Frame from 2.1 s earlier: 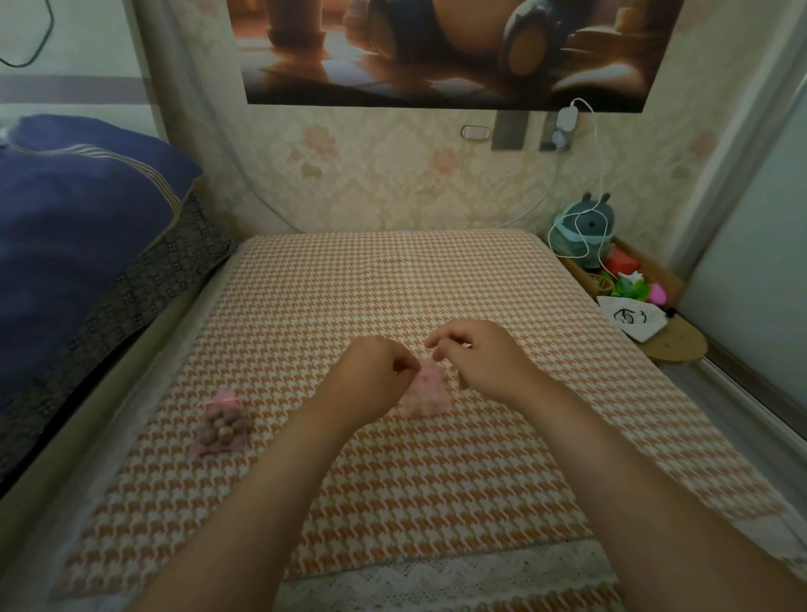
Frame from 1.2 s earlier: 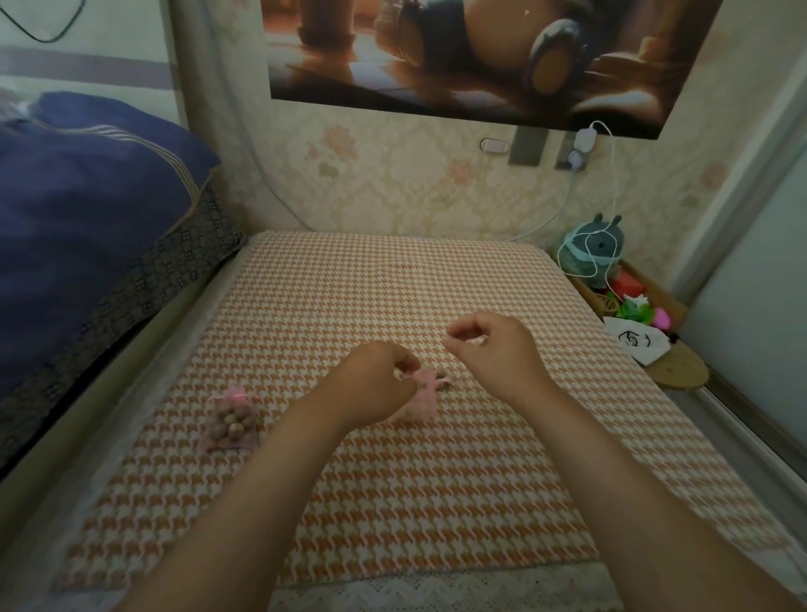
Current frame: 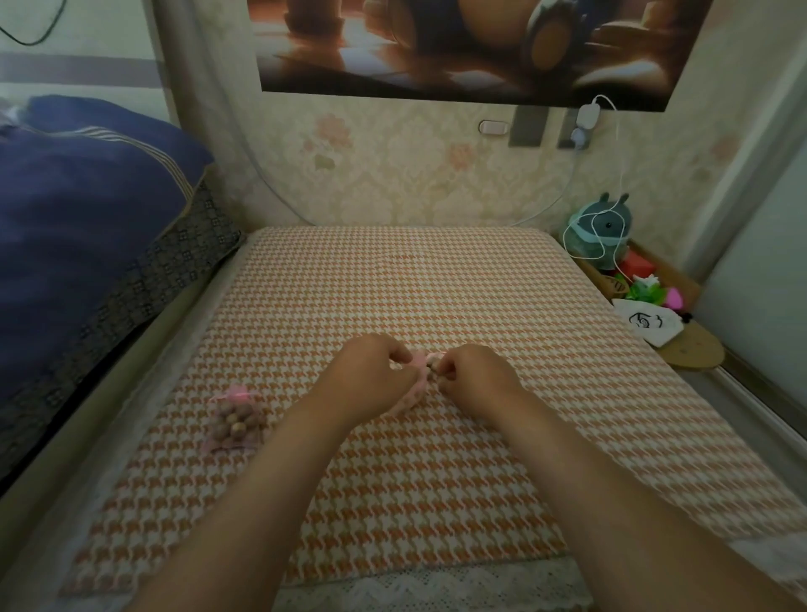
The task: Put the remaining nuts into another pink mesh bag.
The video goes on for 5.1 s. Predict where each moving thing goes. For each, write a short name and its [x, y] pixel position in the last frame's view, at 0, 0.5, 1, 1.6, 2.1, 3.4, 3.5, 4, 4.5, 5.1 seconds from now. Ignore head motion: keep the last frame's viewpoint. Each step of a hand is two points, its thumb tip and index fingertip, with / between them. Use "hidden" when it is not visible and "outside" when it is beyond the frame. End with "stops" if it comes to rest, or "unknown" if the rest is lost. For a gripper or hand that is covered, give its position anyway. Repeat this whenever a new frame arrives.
pink mesh drawstring bag: [411, 389] [410, 394] [407, 394] [443, 386] [442, 386] [406, 381] [405, 380] [401, 382] [394, 381] [392, 392]
left hand: [418, 361]/[413, 356] [405, 370]/[418, 358] [400, 369]/[419, 358] [413, 367]/[425, 373] [420, 343]/[419, 343] [396, 358]/[407, 358] [394, 358]/[410, 359] [389, 356]/[405, 351] [378, 351]/[393, 347] [381, 361]/[398, 361]
right hand: [442, 378]/[435, 380] [416, 340]/[415, 330] [402, 354]/[401, 361] [455, 353]/[468, 373] [453, 351]/[462, 369] [454, 366]/[446, 359] [454, 371]/[441, 367] [410, 338]/[409, 330] [416, 333]/[404, 328] [430, 370]/[429, 371]

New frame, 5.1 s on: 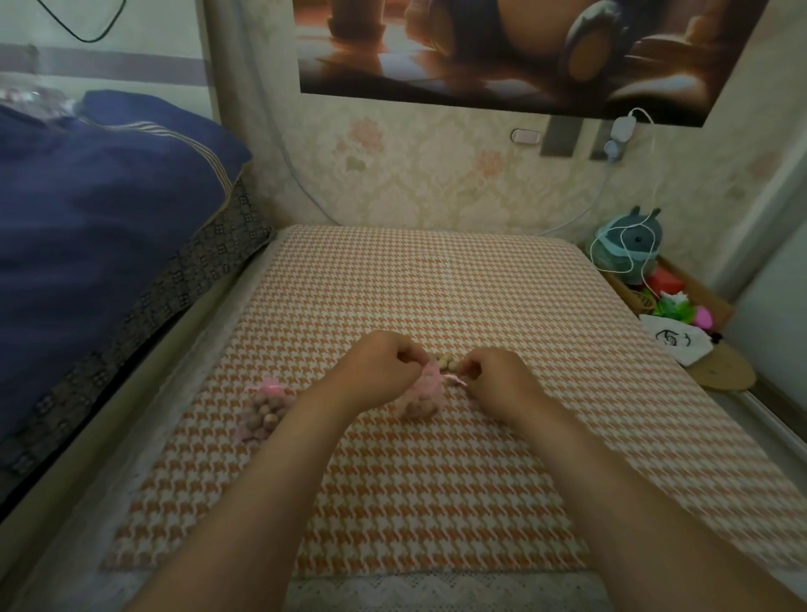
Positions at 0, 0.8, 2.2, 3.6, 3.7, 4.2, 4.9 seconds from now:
pink mesh drawstring bag: [422, 394] [432, 398] [457, 385] [449, 405] [446, 404] [396, 413] [407, 416]
left hand: [413, 362]/[430, 364] [424, 365]/[442, 363] [414, 396]/[418, 398] [410, 358]/[419, 354] [371, 367]/[384, 367] [302, 424]/[318, 419] [427, 381]/[428, 375]
right hand: [457, 375]/[456, 375] [433, 362]/[433, 365] [478, 350]/[488, 374] [463, 370]/[444, 378] [460, 370]/[441, 379] [413, 373]/[395, 384] [432, 378]/[420, 398]

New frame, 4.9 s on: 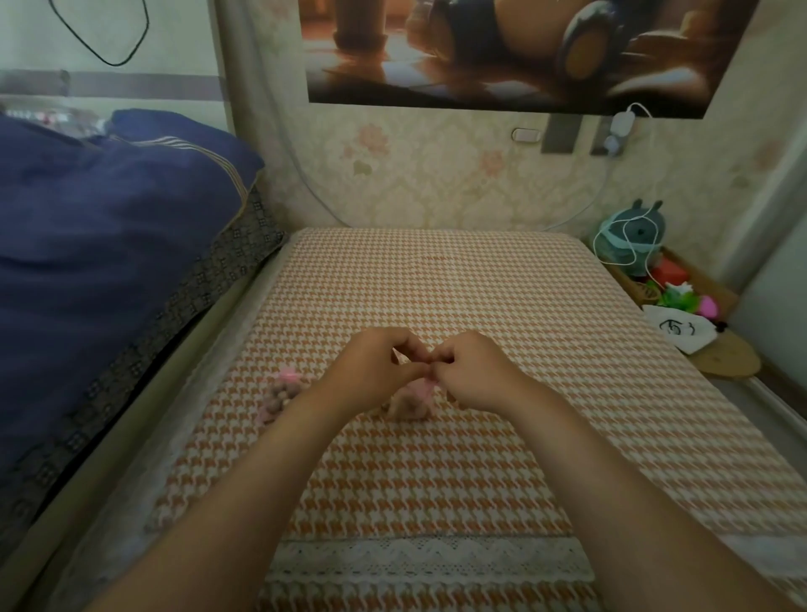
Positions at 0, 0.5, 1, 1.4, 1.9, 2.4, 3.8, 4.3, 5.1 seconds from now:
pink mesh drawstring bag: [412, 397] [416, 392] [419, 394] [424, 391] [381, 365] [338, 379] [338, 384] stops
left hand: [429, 365]/[430, 360] [370, 380]/[389, 378] [434, 350]/[433, 344] [425, 359]/[431, 359] [363, 335]/[379, 340] [322, 354]/[335, 351] [324, 363]/[340, 356] [334, 366]/[342, 356] [327, 366]/[341, 355]
right hand: [434, 363]/[424, 382] [431, 356]/[419, 370] [435, 355]/[431, 376] [440, 354]/[423, 368] [420, 355]/[407, 351] [382, 393]/[378, 386] [378, 377]/[374, 370] [336, 357]/[331, 354] [383, 375]/[383, 374]

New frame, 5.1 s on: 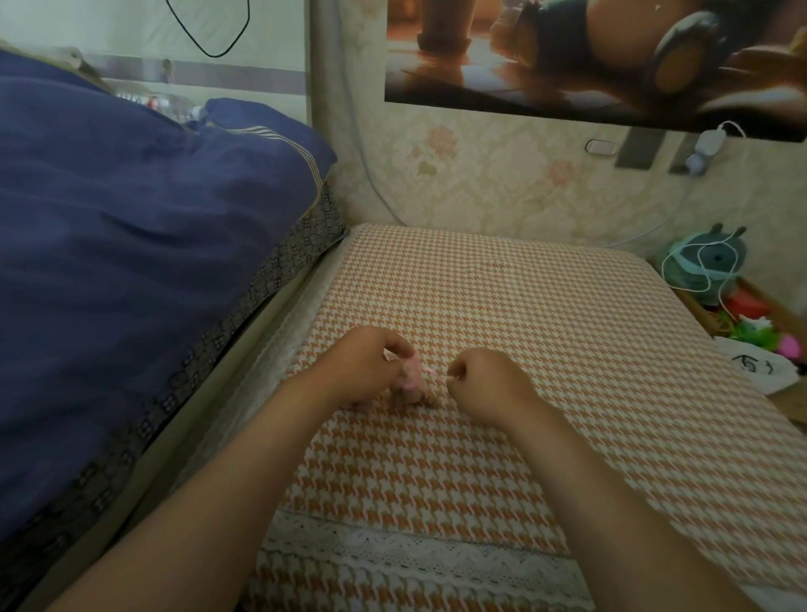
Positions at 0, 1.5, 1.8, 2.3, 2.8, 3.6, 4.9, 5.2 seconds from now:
pink mesh drawstring bag: [407, 382] [411, 377] [415, 381] [413, 382] [457, 401] [464, 407] [455, 393] [456, 396]
small round brown nut: hidden [450, 370] [421, 346] hidden hidden hidden hidden hidden
left hand: [399, 361]/[412, 352] [425, 393]/[418, 334] [429, 389]/[428, 346] [429, 396]/[425, 338] [445, 382]/[444, 371] [442, 390]/[442, 387] [410, 354]/[417, 376] [422, 346]/[423, 358]
right hand: [451, 376]/[448, 376] [452, 372]/[445, 367] [419, 349]/[416, 334] [420, 374]/[410, 368] [464, 382]/[462, 385] [481, 398]/[477, 364] [510, 383]/[512, 394] [510, 376]/[507, 383]

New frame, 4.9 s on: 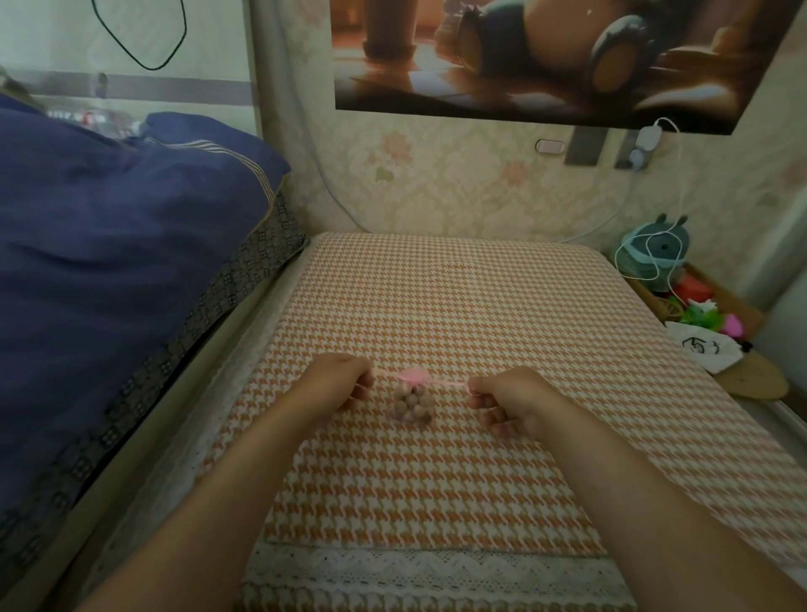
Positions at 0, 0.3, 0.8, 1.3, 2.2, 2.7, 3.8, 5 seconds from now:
pink mesh drawstring bag: [412, 400] [413, 403] [419, 426] [422, 427] [409, 444] [424, 427] [416, 399] [419, 403]
left hand: [365, 364]/[373, 385] [376, 355]/[376, 368] [426, 374]/[430, 395] [426, 373]/[431, 398] [412, 401]/[430, 411] [413, 400]/[434, 406] [406, 377]/[390, 400] [416, 385]/[421, 378]
right hand: [467, 385]/[470, 396] [465, 378]/[463, 385] [453, 375]/[454, 382] [436, 373]/[422, 370] [417, 445]/[393, 443] [430, 392]/[436, 405] [437, 385]/[443, 402] [426, 388]/[422, 388]

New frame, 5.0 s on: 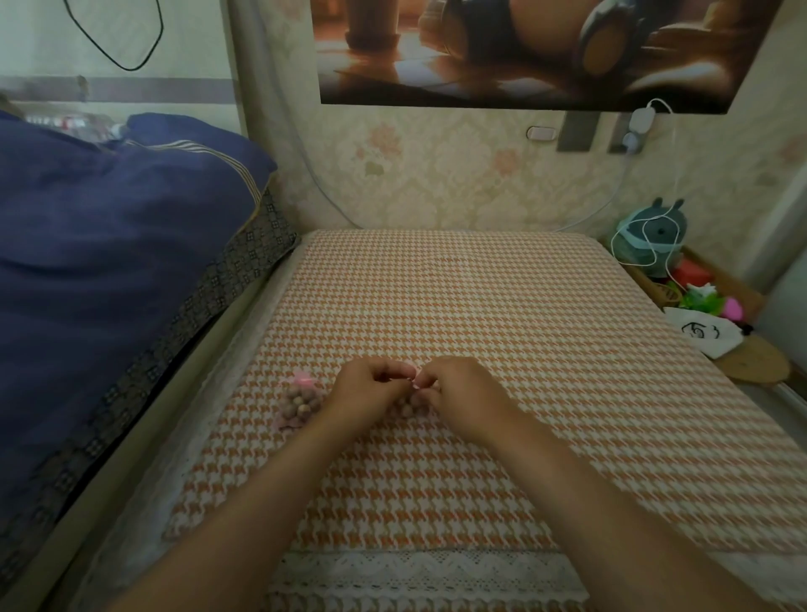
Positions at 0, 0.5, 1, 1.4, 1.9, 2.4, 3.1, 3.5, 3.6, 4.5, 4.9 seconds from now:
left hand: [407, 383]/[413, 375] [418, 374]/[409, 364] [425, 378]/[416, 359] [425, 387]/[422, 370] [419, 369]/[422, 363] [418, 372]/[435, 373] [431, 379]/[428, 356] [423, 372]/[429, 358] [421, 369]/[426, 356] [417, 378]/[420, 381] [398, 371]/[398, 380]
right hand: [417, 385]/[414, 385] [419, 378]/[416, 375] [421, 375]/[415, 374] [423, 373]/[420, 375] [422, 381]/[422, 384] [421, 384]/[417, 389] [430, 372]/[425, 377] [429, 376]/[426, 374] [428, 378]/[427, 376] [422, 380]/[419, 384] [441, 383]/[437, 387]

